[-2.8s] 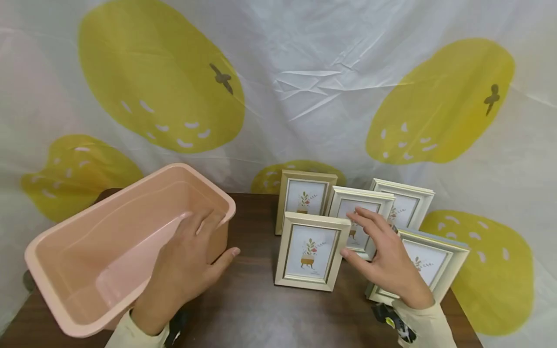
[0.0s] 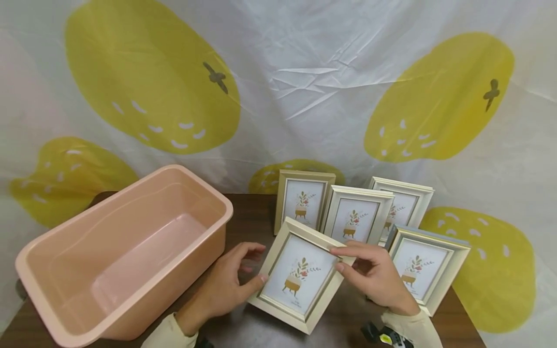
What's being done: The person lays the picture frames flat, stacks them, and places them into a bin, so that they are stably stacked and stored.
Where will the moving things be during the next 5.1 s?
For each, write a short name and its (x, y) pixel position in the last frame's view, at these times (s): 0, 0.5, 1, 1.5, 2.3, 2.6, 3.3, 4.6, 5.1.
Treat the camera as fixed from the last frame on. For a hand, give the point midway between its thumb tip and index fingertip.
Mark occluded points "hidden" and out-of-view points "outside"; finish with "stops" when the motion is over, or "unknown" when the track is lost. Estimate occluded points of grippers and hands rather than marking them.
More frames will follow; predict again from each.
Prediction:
cream wooden picture frame: (300, 276) (297, 281) (296, 282) (303, 278) (299, 274) (299, 274) (292, 276) (282, 288) (283, 295)
left hand: (271, 257) (278, 259) (282, 267) (277, 275) (264, 278) (261, 276) (251, 267) (250, 263) (252, 272)
right hand: (334, 255) (336, 256) (336, 254) (341, 249) (337, 249) (336, 250) (325, 262) (315, 282) (318, 283)

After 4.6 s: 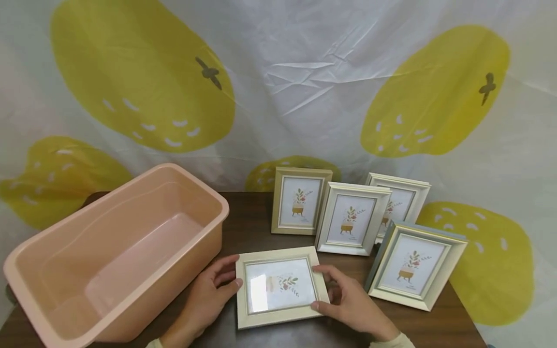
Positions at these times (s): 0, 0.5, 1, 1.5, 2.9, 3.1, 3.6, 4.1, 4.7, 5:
left hand: (247, 262) (249, 271) (250, 270) (250, 274) stops
right hand: (313, 280) (316, 280) (316, 280) (316, 279) (370, 242) (389, 234) (413, 230) (432, 224) (427, 236) (428, 239)

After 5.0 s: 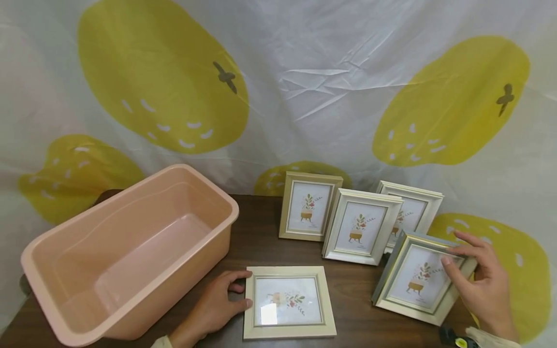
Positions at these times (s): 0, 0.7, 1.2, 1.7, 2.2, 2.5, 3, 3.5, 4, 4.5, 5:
gold-edged pale green picture frame: (423, 277) (420, 278) (412, 278) (412, 278) (404, 277) (395, 276) (368, 276) (344, 281) (326, 288) stops
left hand: (258, 281) (258, 281) (258, 282) (258, 282) (258, 282) (258, 282) (258, 279) (269, 269) (280, 257) (291, 258) (289, 259)
right hand: (440, 250) (440, 257) (436, 263) (440, 263) (439, 264) (432, 262) (406, 260) (383, 260) (366, 264) stops

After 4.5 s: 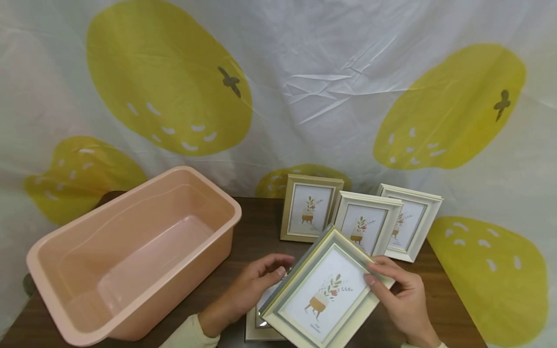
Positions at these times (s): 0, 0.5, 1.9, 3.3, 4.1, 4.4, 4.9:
gold-edged pale green picture frame: (326, 293) (326, 291) (323, 273) (304, 286) (296, 294) (295, 295) (291, 297)
left hand: (293, 259) (291, 260) (278, 269) (267, 269) (261, 269) stops
right hand: (366, 267) (365, 265) (362, 254) (342, 270) (333, 278) (330, 280) (329, 283)

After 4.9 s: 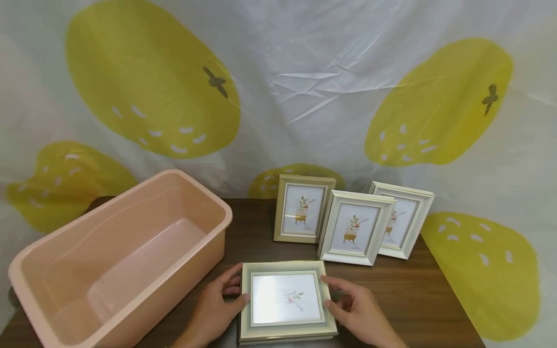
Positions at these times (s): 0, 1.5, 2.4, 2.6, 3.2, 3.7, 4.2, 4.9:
left hand: (253, 273) (253, 276) (254, 274) (254, 275) (256, 280) stops
right hand: (323, 284) (324, 272) (351, 233) (359, 223) (376, 197) (370, 200) (366, 212) (368, 217)

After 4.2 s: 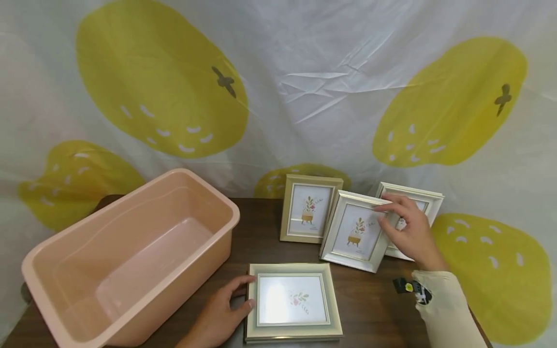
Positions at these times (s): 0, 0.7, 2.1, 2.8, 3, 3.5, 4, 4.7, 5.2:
white picture frame with gold trim: (359, 232) (358, 237) (346, 255) (331, 271) (327, 279) (314, 288) (320, 278) (317, 273) (320, 269)
left hand: (263, 283) (263, 283) (261, 282) (267, 264) (275, 260) (289, 256) (283, 260) (276, 265) (278, 270)
right hand: (374, 213) (375, 218) (379, 239) (367, 252) (363, 254) (349, 256) (356, 249) stops

